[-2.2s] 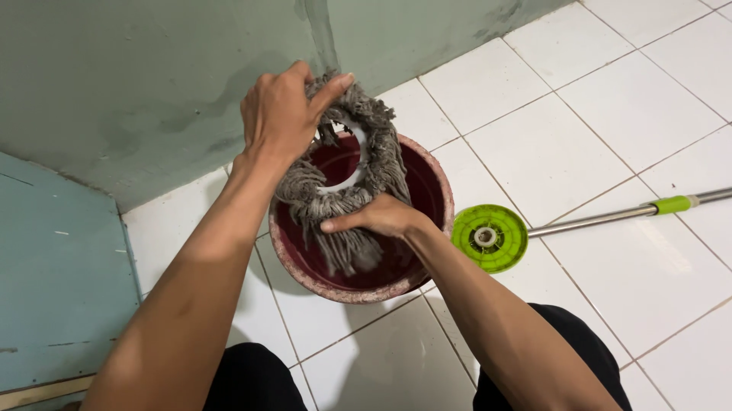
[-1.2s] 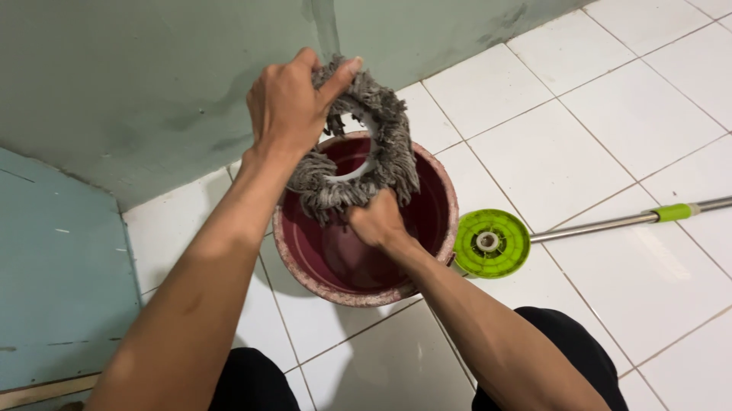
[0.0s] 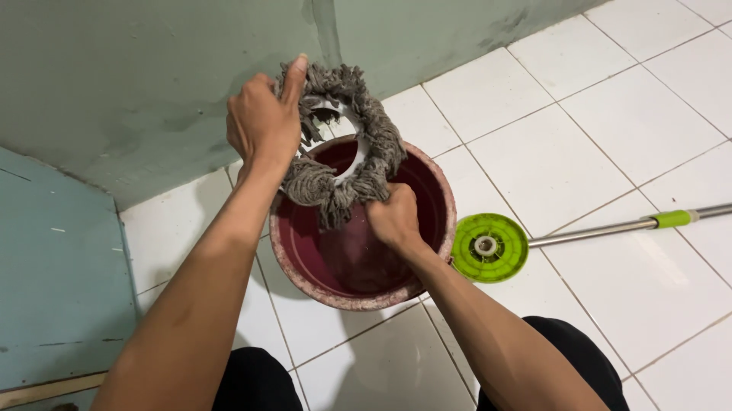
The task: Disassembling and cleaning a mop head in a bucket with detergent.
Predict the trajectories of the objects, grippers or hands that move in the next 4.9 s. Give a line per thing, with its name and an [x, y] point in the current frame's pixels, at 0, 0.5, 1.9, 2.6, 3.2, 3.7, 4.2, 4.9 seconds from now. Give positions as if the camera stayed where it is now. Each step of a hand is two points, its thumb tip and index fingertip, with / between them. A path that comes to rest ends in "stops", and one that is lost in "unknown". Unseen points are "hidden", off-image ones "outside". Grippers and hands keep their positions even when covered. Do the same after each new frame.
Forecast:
grey string mop head with white ring: [337, 144] [332, 127] [364, 125] [374, 137] [389, 121] [402, 159] [471, 184] [507, 213]
left hand: [305, 63]/[281, 100] [286, 88]/[274, 123] [375, 199]/[367, 170] [350, 186]/[346, 195] [342, 109]/[336, 100] [337, 110]/[357, 112] [465, 137]/[458, 103] [478, 196]/[457, 209]
right hand: [375, 203]/[363, 191] [355, 170]/[359, 146] [404, 185]/[392, 179] [408, 193]/[410, 195] [440, 89]/[422, 123] [448, 120]/[450, 134] [529, 119]/[508, 135] [568, 195]/[548, 200]

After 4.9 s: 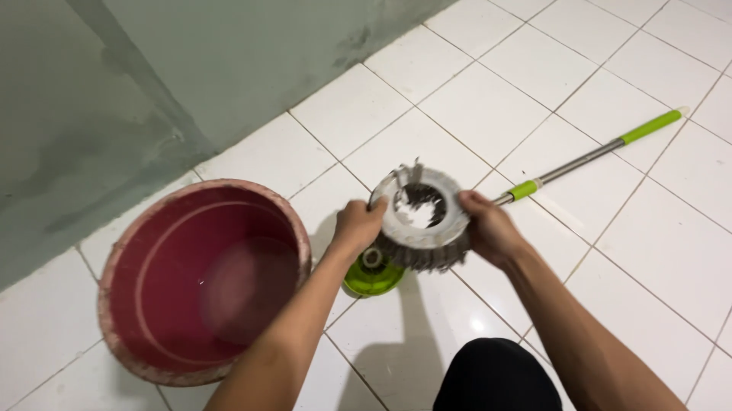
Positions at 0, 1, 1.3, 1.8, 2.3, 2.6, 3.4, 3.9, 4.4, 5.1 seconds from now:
grey string mop head with white ring: [420, 215] [415, 243] outside stops
green detergent sachet: hidden hidden hidden hidden hidden hidden hidden [226, 295] [333, 294] [328, 282]
left hand: [388, 204]/[372, 219] [371, 207]/[345, 180] [319, 172]/[292, 135] outside unknown
right hand: [465, 192]/[450, 198] [388, 204]/[397, 180] [351, 181]/[364, 140] outside unknown

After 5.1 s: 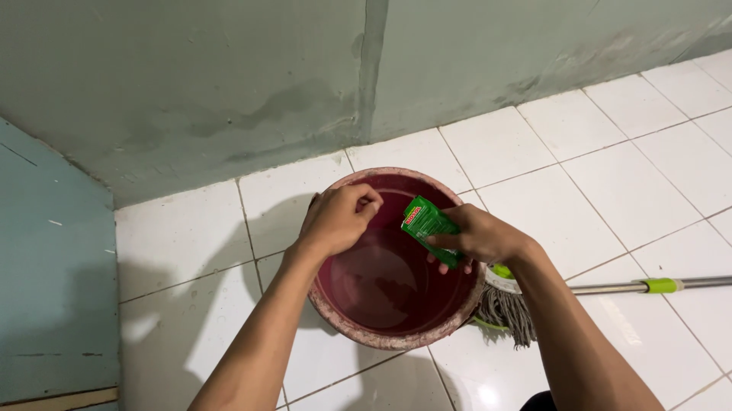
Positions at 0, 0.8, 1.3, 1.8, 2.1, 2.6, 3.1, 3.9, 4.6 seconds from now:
green detergent sachet: [432, 231] [432, 229] [429, 222] [435, 227] [435, 226] [434, 227] [433, 223] [420, 186] [332, 197]
left hand: [377, 206]/[376, 204] [410, 208]/[405, 202] [406, 202]/[401, 197] [399, 201]/[398, 189] [382, 187]/[379, 178] [385, 192]/[384, 184] [386, 192]/[385, 187] [388, 190]/[385, 183] [324, 211]/[319, 209]
right hand: [428, 239]/[430, 245] [430, 241]/[436, 247] [430, 233]/[437, 239] [432, 235]/[439, 236] [433, 231]/[443, 235] [433, 229]/[444, 235] [431, 224]/[439, 232] [428, 178]/[407, 180] [362, 257]/[338, 239]

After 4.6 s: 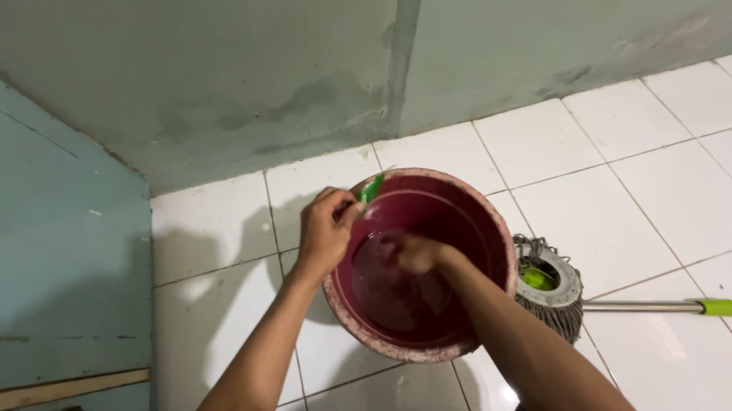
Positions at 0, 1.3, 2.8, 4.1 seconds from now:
green detergent sachet: [369, 191] [333, 200] [405, 174] [382, 184]
left hand: [361, 204]/[356, 202] [320, 203]/[314, 204] [392, 181]/[385, 180] [369, 188]/[360, 190]
right hand: [396, 252]/[373, 233] [449, 289]/[436, 272] [438, 283]/[430, 263] [431, 301]/[437, 285]

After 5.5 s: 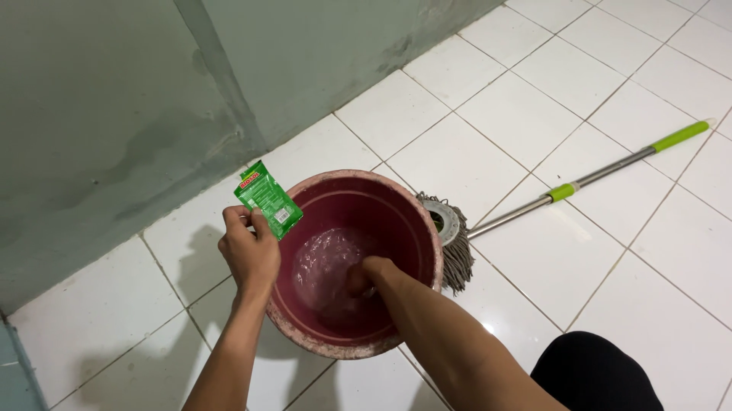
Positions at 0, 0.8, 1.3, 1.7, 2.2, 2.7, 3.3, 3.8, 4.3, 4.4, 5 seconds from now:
green detergent sachet: [268, 200] [276, 208] [310, 212] [330, 209] [334, 209] [355, 220] [353, 229] [360, 225] [367, 225] [370, 225] [357, 235]
left hand: [258, 209]/[251, 214] [264, 216]/[260, 219] [295, 211]/[292, 212] [323, 219]/[322, 217] [330, 227]/[330, 223] [323, 222]/[320, 221] [319, 220]/[317, 218] [337, 221]/[335, 219] [329, 227]/[331, 223] [329, 228]/[332, 225] [350, 236]/[346, 245]
right hand: [339, 272]/[340, 271] [332, 254]/[336, 248] [326, 225]/[318, 225] [340, 223]/[330, 218] [343, 224]/[329, 217] [359, 226]/[354, 227] [355, 229]/[376, 239] [381, 227]/[390, 230] [380, 228]/[392, 236] [378, 228]/[390, 236] [361, 239]/[364, 245]

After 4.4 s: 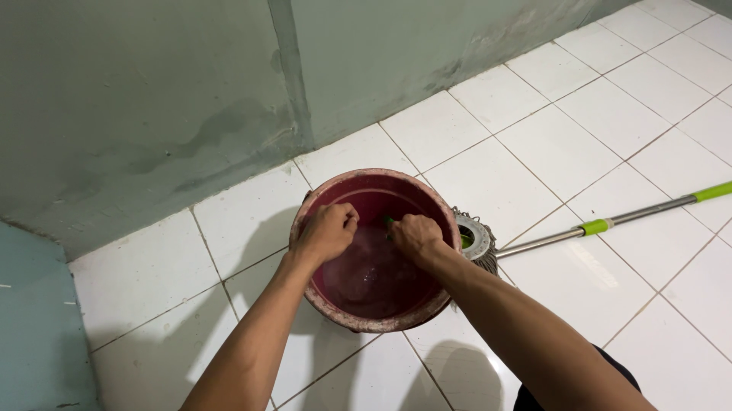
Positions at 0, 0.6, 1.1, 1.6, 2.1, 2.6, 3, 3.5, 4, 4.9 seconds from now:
green detergent sachet: [389, 226] [377, 234] [376, 231] [368, 235] [367, 228] [375, 218] hidden hidden hidden hidden
left hand: [353, 223]/[356, 220] [371, 233]/[366, 242] [362, 255]/[365, 255] [363, 259]/[366, 267] [355, 218]/[351, 216] [355, 221]/[359, 219] [359, 223]/[361, 220] [347, 229]/[354, 219] [312, 232]/[317, 199] [312, 230]/[321, 201]
right hand: [397, 229]/[407, 238] [379, 238]/[382, 244] [359, 240]/[366, 251] [359, 243]/[358, 246] [380, 234]/[382, 243] [387, 220]/[391, 225] [385, 216]/[397, 224] [382, 228]/[389, 234] [372, 256]/[381, 246] [380, 245]/[384, 250]

